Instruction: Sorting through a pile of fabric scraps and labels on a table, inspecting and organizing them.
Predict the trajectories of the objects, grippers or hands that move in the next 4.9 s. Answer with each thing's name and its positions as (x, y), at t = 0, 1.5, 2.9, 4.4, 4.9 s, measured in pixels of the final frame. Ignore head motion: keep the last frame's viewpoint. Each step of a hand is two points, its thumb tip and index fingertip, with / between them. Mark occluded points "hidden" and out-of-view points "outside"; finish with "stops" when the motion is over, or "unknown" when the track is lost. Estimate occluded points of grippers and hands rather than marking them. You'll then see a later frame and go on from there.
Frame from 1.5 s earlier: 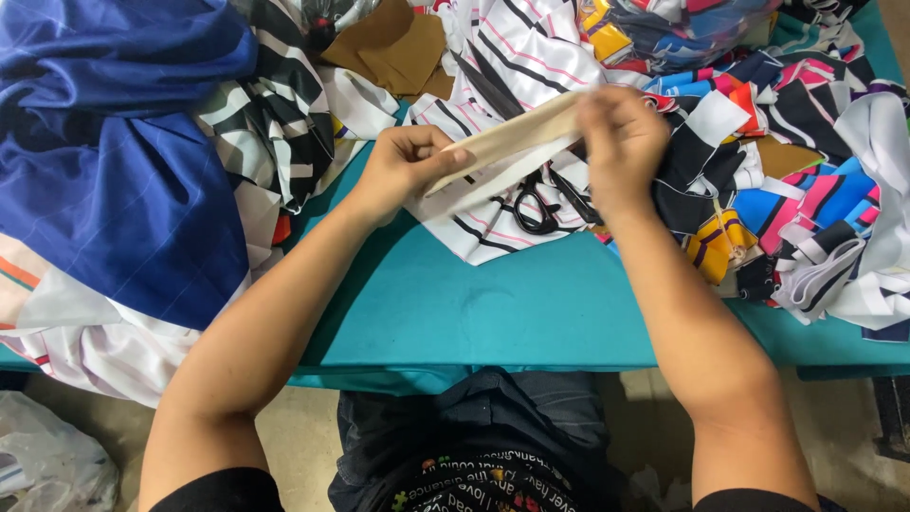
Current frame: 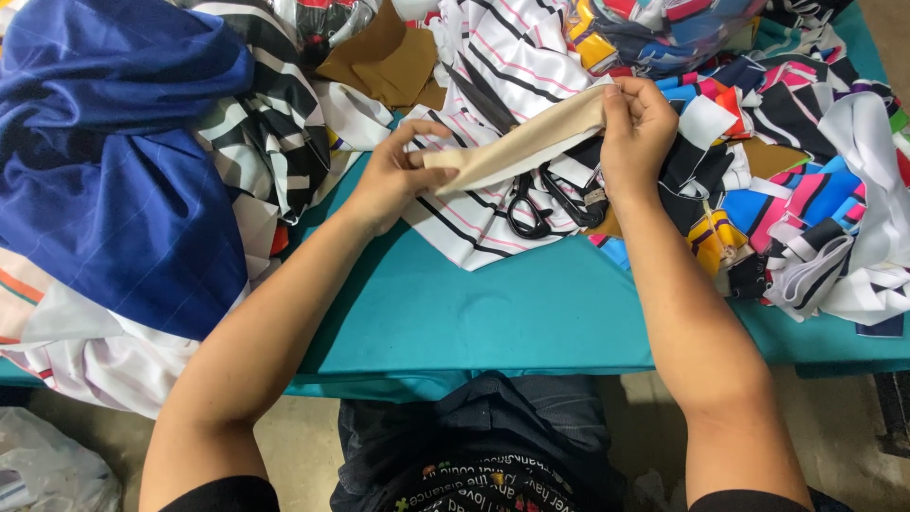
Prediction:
beige and white fabric strip: (515, 145) (501, 128) (482, 134) (488, 149) (481, 138)
left hand: (453, 173)/(446, 137) (393, 156)/(431, 147) (384, 130)/(392, 115) (406, 138)/(403, 117) (388, 132)/(391, 134)
right hand: (613, 88)/(606, 89) (597, 111)/(576, 114) (569, 111)/(570, 110) (566, 117)/(570, 88) (560, 119)/(567, 94)

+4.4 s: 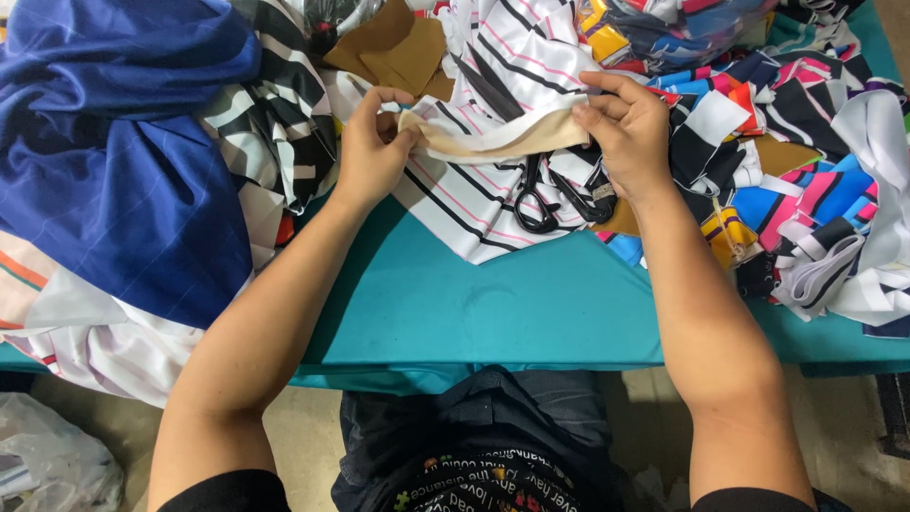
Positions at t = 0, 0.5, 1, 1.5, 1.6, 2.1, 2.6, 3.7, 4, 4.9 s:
beige and white fabric strip: (495, 139) (488, 128) (491, 135) (498, 131) (502, 135) (503, 137) (502, 140) (516, 155) (520, 155) (464, 200)
left hand: (412, 126)/(410, 105) (394, 120)/(397, 122) (394, 131)/(403, 119) (418, 156)/(414, 124) (421, 160)/(423, 131) (423, 168)/(426, 153) (406, 163)/(398, 156) (445, 206)/(407, 197) (450, 194)/(444, 170) (465, 173)/(473, 196)
right hand: (575, 107)/(580, 78) (569, 109)/(577, 84) (569, 107)/(576, 90) (590, 91)/(593, 87) (595, 89)/(598, 85) (595, 87)/(597, 79) (596, 90)/(598, 83) (593, 84)/(600, 65) (596, 89)/(603, 74) (483, 157)/(472, 134)

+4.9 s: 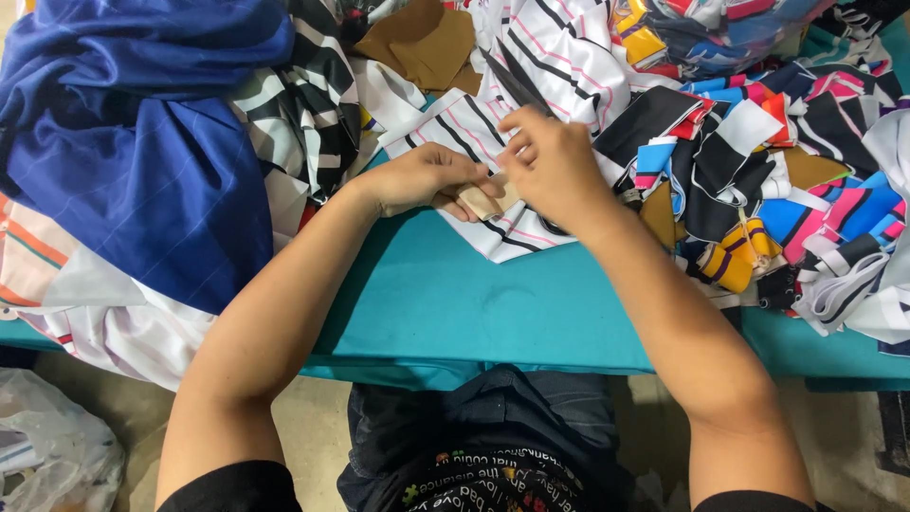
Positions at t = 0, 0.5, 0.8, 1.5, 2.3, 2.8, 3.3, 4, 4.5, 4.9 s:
beige and white fabric strip: (488, 198) (493, 195) (480, 203) (484, 172) (478, 161) (493, 172) (493, 181) stops
left hand: (492, 170)/(496, 194) (485, 177)/(489, 191) (479, 197)/(487, 193) (471, 166)/(472, 157) (449, 153)/(451, 125) (483, 183)/(486, 166) (483, 180)/(482, 162) (487, 168)/(488, 160) (482, 166)/(485, 158) (479, 169)/(483, 161)
right hand: (509, 155)/(500, 131) (516, 134)/(507, 121) (509, 191)/(474, 163) (509, 176)/(506, 175) (499, 162)/(502, 153) (486, 160)/(487, 148) (492, 175)/(488, 160) (505, 152)/(495, 151) (503, 144)/(495, 149) (501, 154)/(495, 149)

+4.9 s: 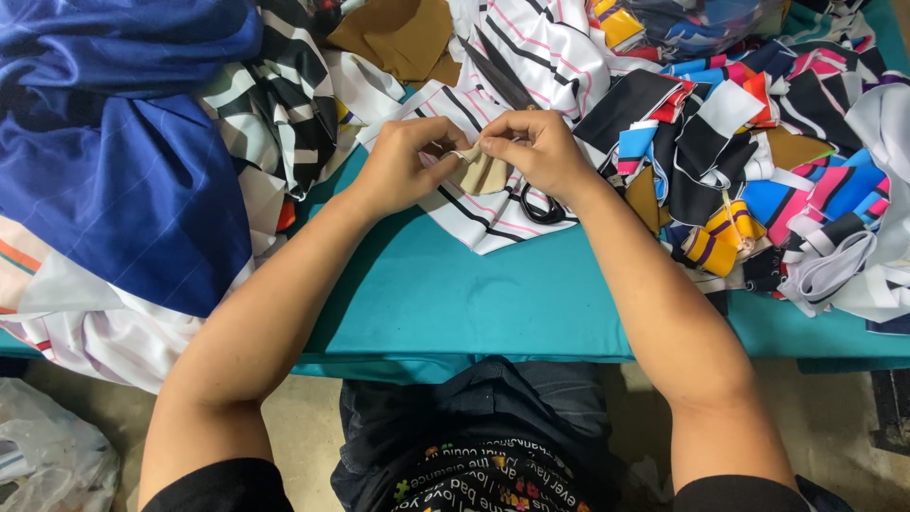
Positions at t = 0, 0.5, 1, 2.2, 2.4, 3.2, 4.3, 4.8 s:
beige and white fabric strip: (479, 169) (486, 165) (482, 174) (470, 157) (469, 152) (485, 140) (470, 137) (469, 154)
left hand: (459, 157)/(463, 149) (472, 168)/(476, 161) (474, 164)/(471, 158) (463, 138)/(464, 128) (455, 122)/(447, 122) (449, 125)/(461, 117) (428, 118)/(447, 112) (454, 147)/(474, 139)
right hand: (481, 140)/(475, 136) (489, 120)/(485, 120) (477, 141)/(473, 143) (472, 156)/(473, 153) (473, 158)/(472, 113) (492, 149)/(494, 132) (493, 138)/(499, 132) (474, 163)/(471, 144)

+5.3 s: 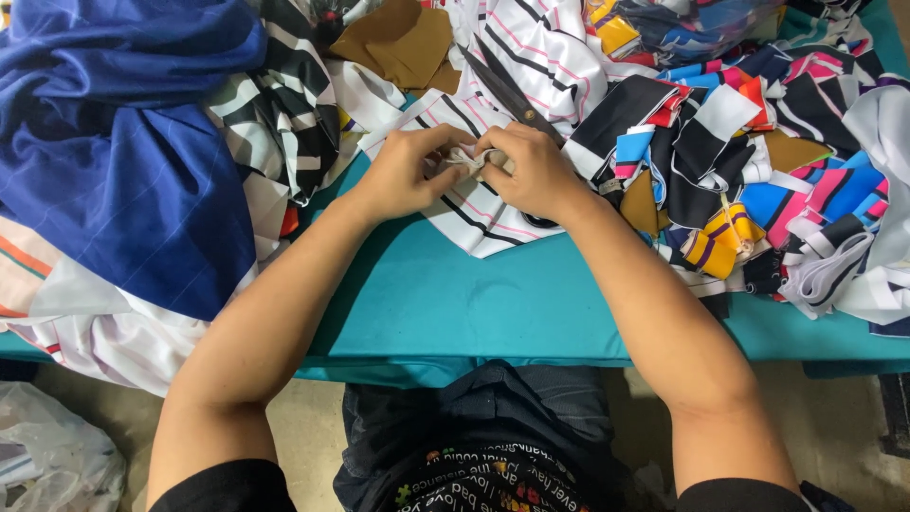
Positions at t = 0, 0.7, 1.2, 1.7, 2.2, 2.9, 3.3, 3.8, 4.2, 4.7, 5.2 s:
beige and white fabric strip: (469, 162) (474, 158) (472, 159) (471, 158) (476, 159) (472, 158) (484, 147) (481, 159) (461, 179) (459, 177) (463, 155)
left hand: (463, 168)/(473, 147) (453, 159)/(459, 150) (454, 156)/(459, 148) (457, 161)/(461, 150) (455, 161)/(459, 150) (453, 164)/(458, 149) (465, 164)/(455, 175) (461, 174)/(467, 174) (457, 161)/(465, 168) (465, 158)/(469, 171) (462, 166)/(464, 161)
right hand: (487, 164)/(482, 161) (482, 161)/(483, 157) (482, 158)/(480, 157) (483, 157)/(482, 152) (483, 160)/(482, 156) (500, 152)/(496, 147) (511, 116)/(518, 110) (507, 122)/(511, 119) (466, 158)/(471, 154) (477, 155)/(474, 150) (476, 162)/(459, 142)

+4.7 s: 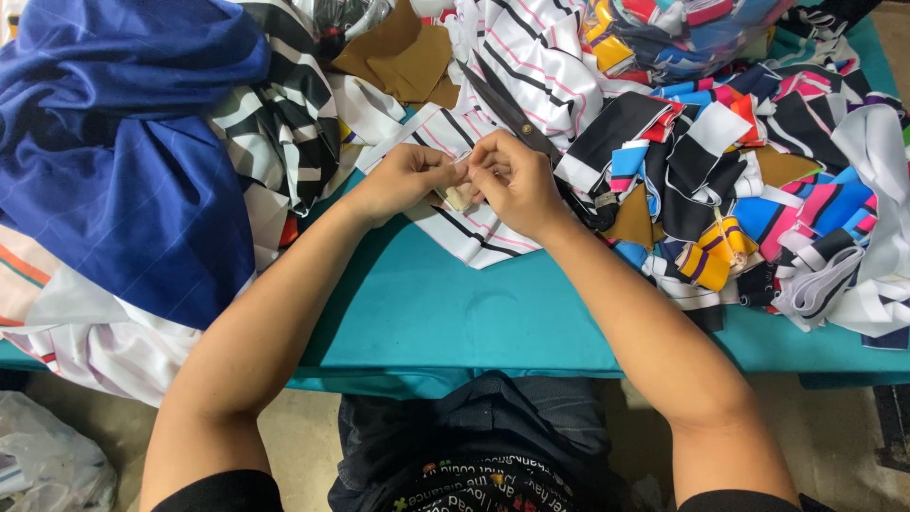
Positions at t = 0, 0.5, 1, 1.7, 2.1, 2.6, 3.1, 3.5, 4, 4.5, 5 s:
beige and white fabric strip: (459, 191) (463, 169) (465, 168) (475, 168) (468, 168) (470, 171) (474, 173) (473, 177) (465, 178) (471, 167) (472, 168)
left hand: (465, 171)/(469, 184) (462, 180)/(464, 175) (453, 171)/(454, 159) (470, 180)/(473, 171) (469, 175)/(475, 162) (467, 170)/(477, 157) (465, 170)/(478, 158) (461, 165)/(473, 167) (469, 175)/(474, 166) (468, 172)/(471, 158) (466, 170)/(470, 158)

